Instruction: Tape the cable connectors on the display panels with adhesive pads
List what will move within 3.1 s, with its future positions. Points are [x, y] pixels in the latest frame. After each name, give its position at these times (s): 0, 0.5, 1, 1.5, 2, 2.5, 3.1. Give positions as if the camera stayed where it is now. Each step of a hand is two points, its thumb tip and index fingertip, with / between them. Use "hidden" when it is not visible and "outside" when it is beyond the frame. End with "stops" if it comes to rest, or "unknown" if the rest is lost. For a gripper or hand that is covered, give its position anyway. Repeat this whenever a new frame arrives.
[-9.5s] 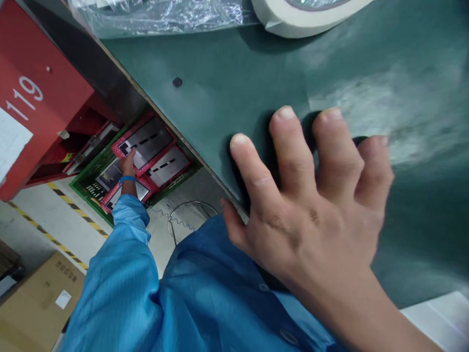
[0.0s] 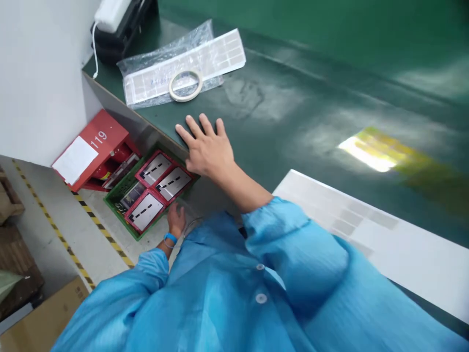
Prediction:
left hand: [185, 207]/[180, 202] [211, 200]/[208, 201] outside [468, 208]/outside [376, 215]/[417, 204] outside outside
right hand: [186, 159]/[176, 127] [290, 205]/[286, 184] outside outside unknown

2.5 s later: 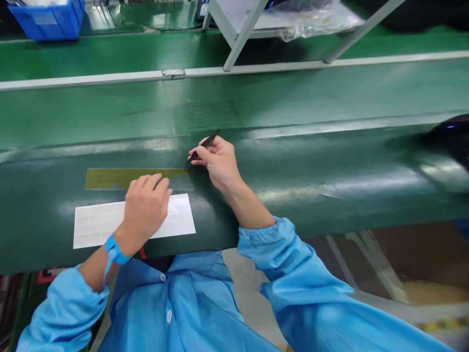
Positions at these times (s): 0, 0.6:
left hand: [167, 192]/[166, 184] [179, 187]/[178, 174]

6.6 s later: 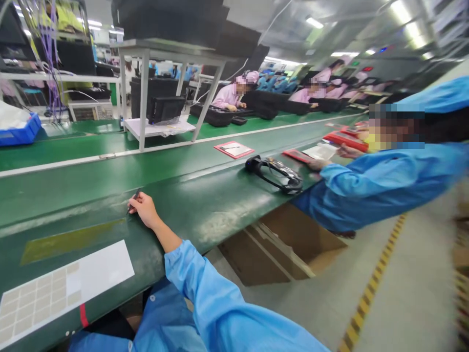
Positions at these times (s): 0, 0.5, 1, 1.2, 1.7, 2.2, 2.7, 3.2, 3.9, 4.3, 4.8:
black tweezers: [136, 198] [135, 200] [139, 205] [140, 208] [139, 214] [138, 214] [139, 211] [140, 212] [140, 212] [137, 214] [141, 210]
clear sheet of yellow adhesive pads: [73, 242] [73, 242] [73, 242] [73, 242] [80, 249] [82, 248] [86, 248] [88, 247] stops
right hand: [128, 198]/[128, 199] [129, 199]/[129, 199] [133, 202]/[132, 202] [134, 205]/[134, 206] [131, 215]/[139, 213] [131, 218]/[137, 213] [132, 216]/[138, 212] [133, 216]/[139, 212] [132, 217]/[138, 212] [131, 219]/[134, 215] [133, 213]/[140, 210]

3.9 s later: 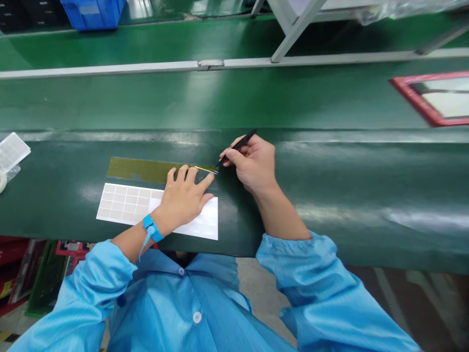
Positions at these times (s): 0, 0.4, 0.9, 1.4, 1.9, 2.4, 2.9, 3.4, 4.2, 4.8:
black tweezers: [237, 148] [233, 150] [243, 146] [246, 147] [233, 154] [245, 151] [236, 154] [239, 155] [382, 143] [431, 119]
small yellow adhesive pad: [213, 170] [210, 170] [212, 167] [214, 168] [204, 175] [205, 170] [206, 171] [207, 174] [326, 142] [352, 121]
display panel on pink bubble wrap: [443, 98] [443, 98] [443, 98] [443, 98] [443, 98] [443, 98] [443, 98] [443, 98] [443, 98] [308, 85]
left hand: [211, 194]/[211, 177] [211, 194]/[211, 177] [211, 194]/[211, 177] [199, 177]/[200, 178] [199, 177]/[202, 184] [200, 174]/[200, 181] [202, 174]/[201, 181] [202, 170]/[201, 182] [217, 128]/[207, 134] [330, 52]/[316, 44]
right hand: [221, 151]/[232, 148] [219, 154]/[227, 151] [228, 147]/[239, 146] [229, 148]/[240, 148] [221, 157]/[229, 154] [234, 149]/[240, 149] [226, 154]/[232, 153] [228, 154]/[236, 152] [376, 129]/[376, 144] [430, 102]/[411, 118]

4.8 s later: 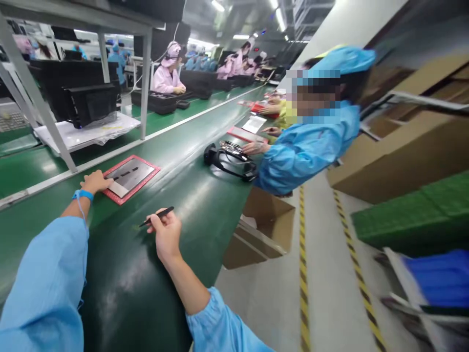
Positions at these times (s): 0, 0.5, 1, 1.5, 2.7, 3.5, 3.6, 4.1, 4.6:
black tweezers: [157, 216] [153, 218] [164, 213] [173, 230] [155, 332] stops
small yellow adhesive pad: [136, 228] [132, 230] [144, 214] [155, 230] outside stops
display panel on pink bubble wrap: [128, 178] [121, 182] [94, 180] [109, 351] [129, 305] [135, 298] [135, 298] [135, 296] [136, 294]
left hand: [111, 180]/[103, 176] [110, 178]/[104, 180] [84, 163]/[85, 168] outside outside outside outside outside outside
right hand: [148, 213]/[153, 216] [145, 214]/[152, 217] [165, 201]/[162, 202] [162, 229]/[171, 227] [144, 335]/[145, 335] [147, 334]/[148, 335] [147, 334]/[147, 336] stops

